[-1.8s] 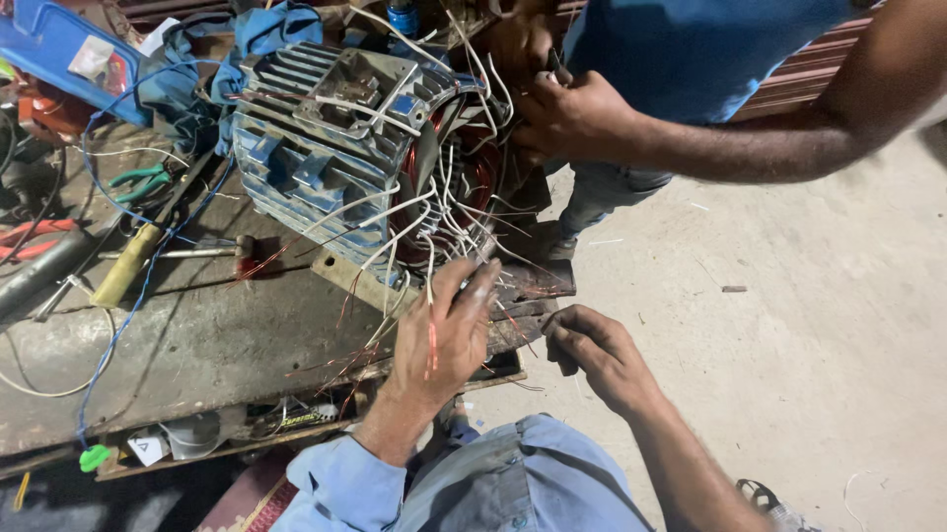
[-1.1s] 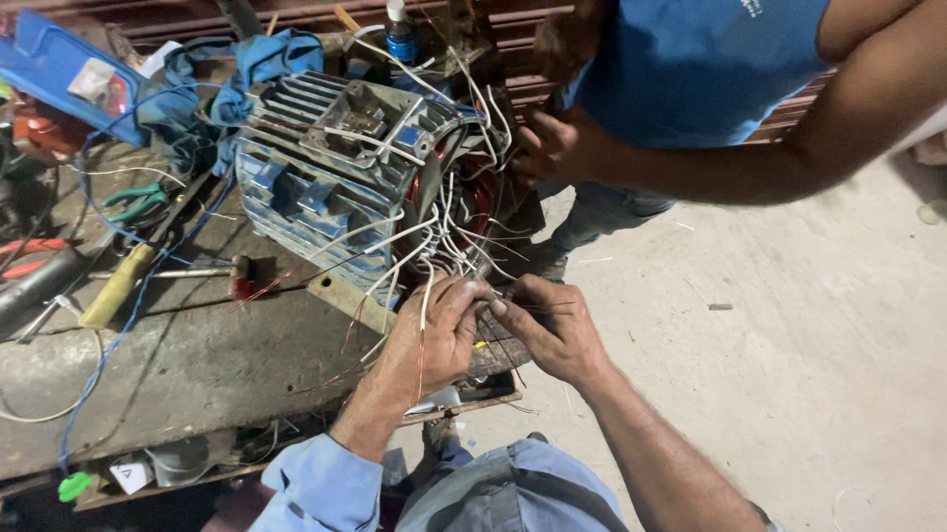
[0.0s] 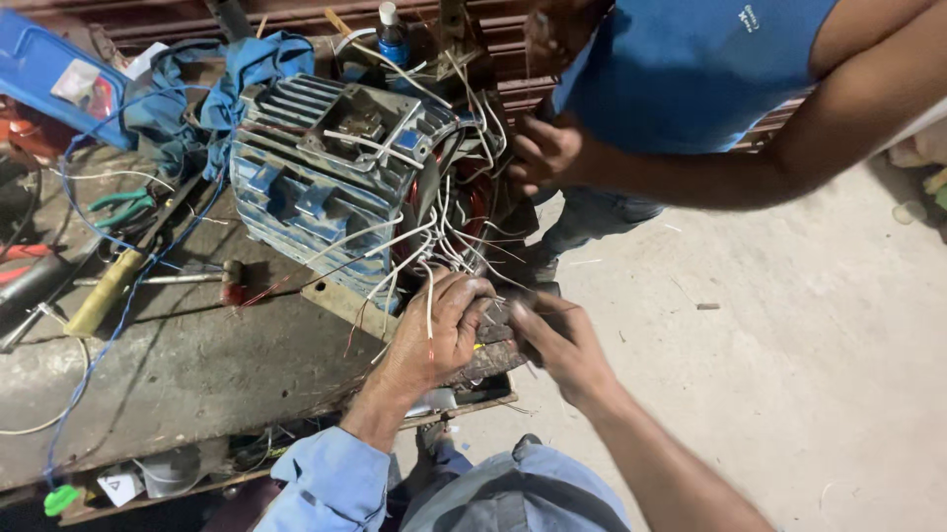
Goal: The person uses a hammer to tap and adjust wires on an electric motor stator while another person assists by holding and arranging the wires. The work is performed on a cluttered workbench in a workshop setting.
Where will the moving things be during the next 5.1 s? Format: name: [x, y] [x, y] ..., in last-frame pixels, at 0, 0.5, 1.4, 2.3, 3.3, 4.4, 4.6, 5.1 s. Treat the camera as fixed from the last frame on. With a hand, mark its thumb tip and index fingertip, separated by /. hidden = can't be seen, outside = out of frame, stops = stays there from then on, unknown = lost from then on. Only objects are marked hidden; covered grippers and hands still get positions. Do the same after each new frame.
dark flat scraper blade: [536, 313] [606, 334] [573, 354] [572, 317] hidden [564, 303] [560, 304] [553, 306]
white-sleeved copper lead wire: [491, 301] [490, 318] [492, 297] [501, 288] [499, 278] [510, 290] stops
right hand: [521, 314]/[512, 318] [593, 331]/[583, 315] [515, 316]/[509, 312] [561, 302]/[568, 298] [532, 307]/[527, 290] [567, 320]/[551, 291] [539, 313]/[533, 293] [536, 313]/[532, 313]

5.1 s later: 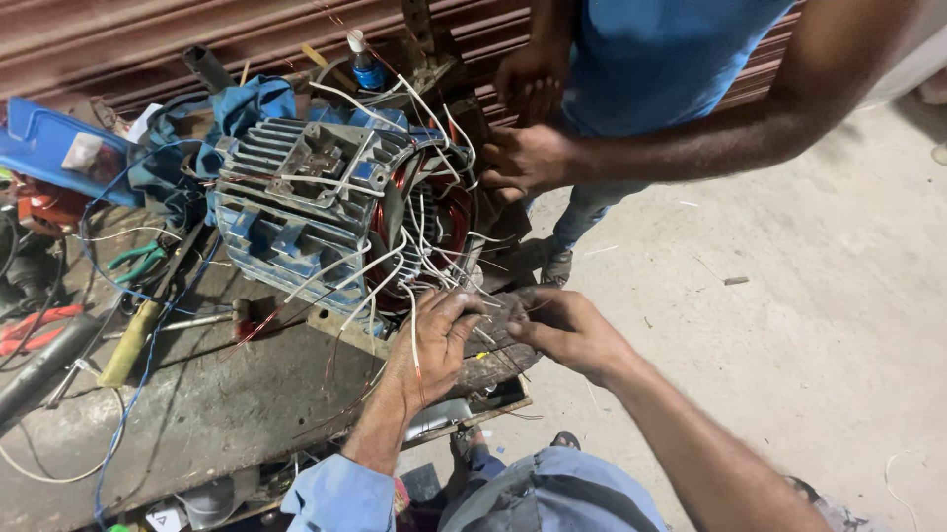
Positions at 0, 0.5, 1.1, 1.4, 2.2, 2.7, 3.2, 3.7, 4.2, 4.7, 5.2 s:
dark flat scraper blade: [536, 313] [613, 285] [571, 323] [585, 355] hidden hidden [667, 298] [532, 369] [533, 347] [533, 325] [533, 304]
white-sleeved copper lead wire: [485, 303] [478, 311] [492, 311] [491, 311] [488, 311] [485, 305] [489, 304] [483, 305] [467, 308] [464, 304] [472, 303]
left hand: [473, 318]/[478, 309] [471, 321]/[473, 311] [474, 312]/[477, 303] [477, 312]/[477, 303] [468, 322]/[476, 310] [477, 321]/[475, 307] [477, 314]/[475, 302] [471, 321]/[474, 307] [460, 324]/[465, 314] [457, 314]/[455, 308] [453, 317]/[455, 310]
right hand: [517, 324]/[516, 323] [582, 300]/[589, 288] [539, 323]/[557, 337] [542, 363]/[543, 370] [518, 342]/[534, 306] [594, 315]/[607, 303] [636, 317]/[620, 311] [494, 302]/[492, 332] [512, 330]/[524, 308] [575, 319]/[563, 295] [541, 293]/[532, 278]

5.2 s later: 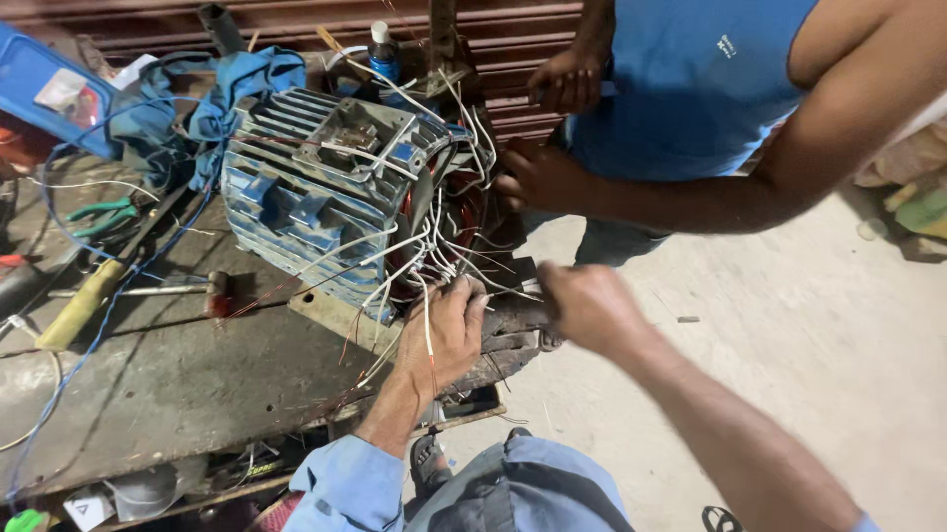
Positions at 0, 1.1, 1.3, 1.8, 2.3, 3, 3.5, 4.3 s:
dark flat scraper blade: [549, 303] [608, 315] [619, 317] [533, 329] [575, 343] [601, 390] [579, 438] [606, 388]
left hand: [477, 305]/[476, 300] [478, 304]/[477, 301] [492, 309]/[493, 299] [482, 312]/[498, 300] [466, 319]/[493, 302] [468, 338]/[486, 305] [466, 337]/[484, 314] [491, 290]/[473, 254]
right hand: [559, 293]/[550, 278] [610, 260]/[599, 268] [616, 318]/[603, 291] [510, 323]/[505, 320] [554, 347]/[561, 345] [578, 352]/[561, 349] [530, 390]/[515, 385] [587, 364]/[571, 350]

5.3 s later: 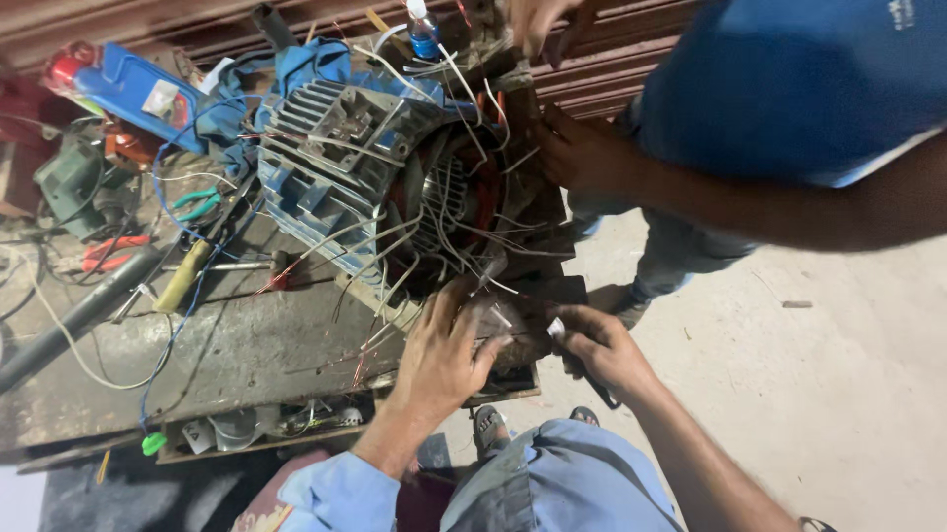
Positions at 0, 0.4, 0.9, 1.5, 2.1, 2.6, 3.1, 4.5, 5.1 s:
dark flat scraper blade: [589, 372] [593, 386] [596, 385] [564, 385] [645, 404] [622, 394] [606, 385] hidden hidden
white-sleeved copper lead wire: hidden hidden [487, 286] [512, 309] [517, 310] [515, 315] [511, 316] [479, 322] [487, 319]
left hand: [509, 344]/[487, 298] [475, 308]/[523, 237] [477, 324]/[496, 312] [491, 313]/[506, 298] [494, 309]/[501, 293] [492, 315]/[500, 297] [487, 312]/[497, 294] [454, 331]/[470, 313] [471, 323]/[473, 311]
right hand: [564, 335]/[551, 315] [581, 349]/[573, 335] [586, 339]/[575, 328] [526, 328]/[521, 312] [583, 345]/[577, 331] [558, 347]/[551, 345] [554, 350]/[544, 346] [498, 345]/[511, 334] [513, 327]/[521, 339]

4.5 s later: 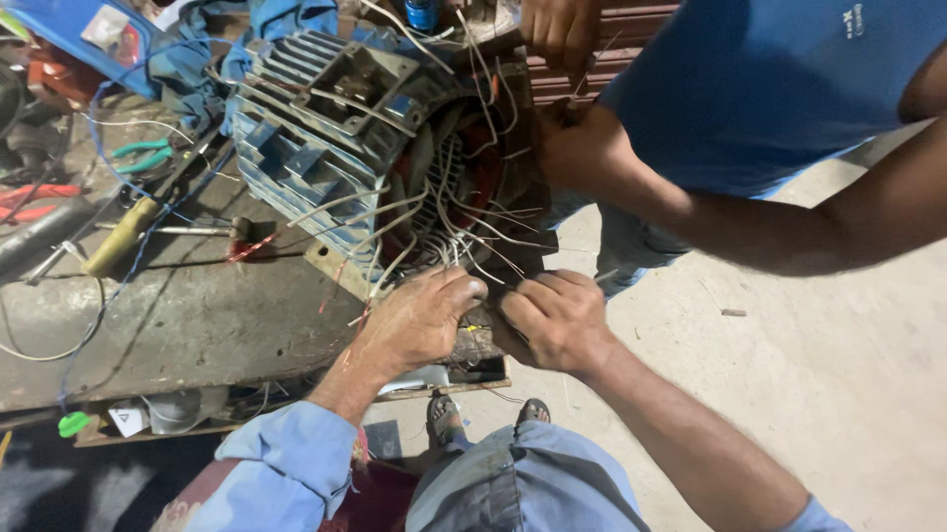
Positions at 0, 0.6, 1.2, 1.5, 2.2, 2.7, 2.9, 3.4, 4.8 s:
dark flat scraper blade: hidden hidden [548, 338] [516, 334] [546, 341] [568, 347] [512, 336] [604, 326] [587, 342]
white-sleeved copper lead wire: [488, 300] [492, 297] [501, 298] [499, 296] [500, 297] [507, 293] [496, 290] [509, 284] [494, 292]
left hand: [459, 307]/[479, 289] [479, 300]/[481, 288] [487, 300]/[488, 286] [487, 301]/[487, 287] [482, 304]/[488, 290] [490, 296]/[487, 286] [488, 296]/[486, 283] [492, 288]/[486, 278] [476, 290]/[474, 285]
right hand: [506, 324]/[523, 314] [516, 307]/[521, 320] [544, 301]/[548, 314] [519, 298]/[505, 317] [513, 316]/[525, 297] [542, 336]/[546, 347] [508, 297]/[502, 315] [599, 315]/[594, 301] [531, 312]/[520, 301]

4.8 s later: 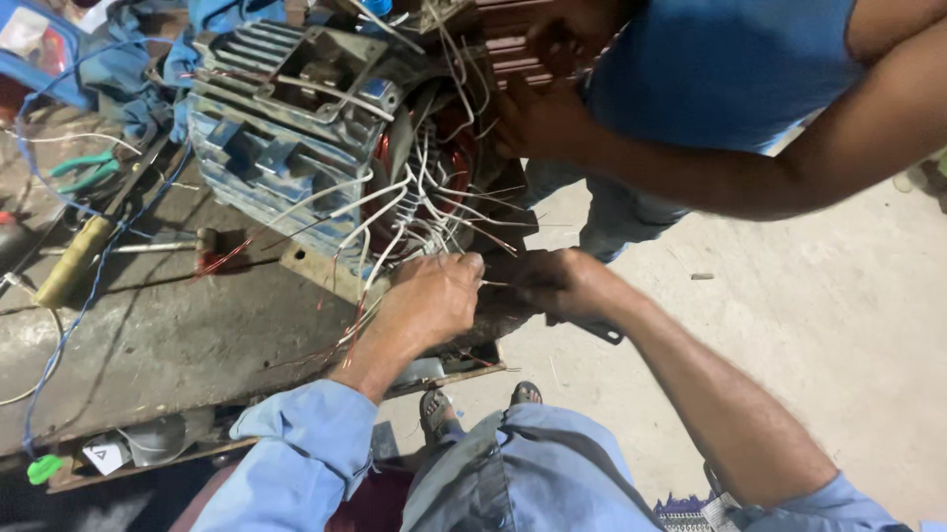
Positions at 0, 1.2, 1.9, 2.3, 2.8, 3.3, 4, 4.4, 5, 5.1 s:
dark flat scraper blade: [586, 322] [601, 341] [590, 324] [593, 317] [598, 307] [603, 295] [525, 289] [519, 308] [566, 309] [582, 290]
white-sleeved copper lead wire: [490, 282] [501, 299] [510, 290] [499, 295] [490, 295] [497, 287] [491, 276] [495, 274] [503, 270] [504, 266]
right hand: [529, 299]/[516, 289] [551, 315]/[539, 309] [570, 339]/[559, 326] [565, 301]/[541, 274] [502, 306]/[514, 275] [560, 292]/[574, 298] [508, 289]/[509, 300] [516, 279]/[518, 298] [557, 268]/[550, 280] [580, 278]/[568, 280]

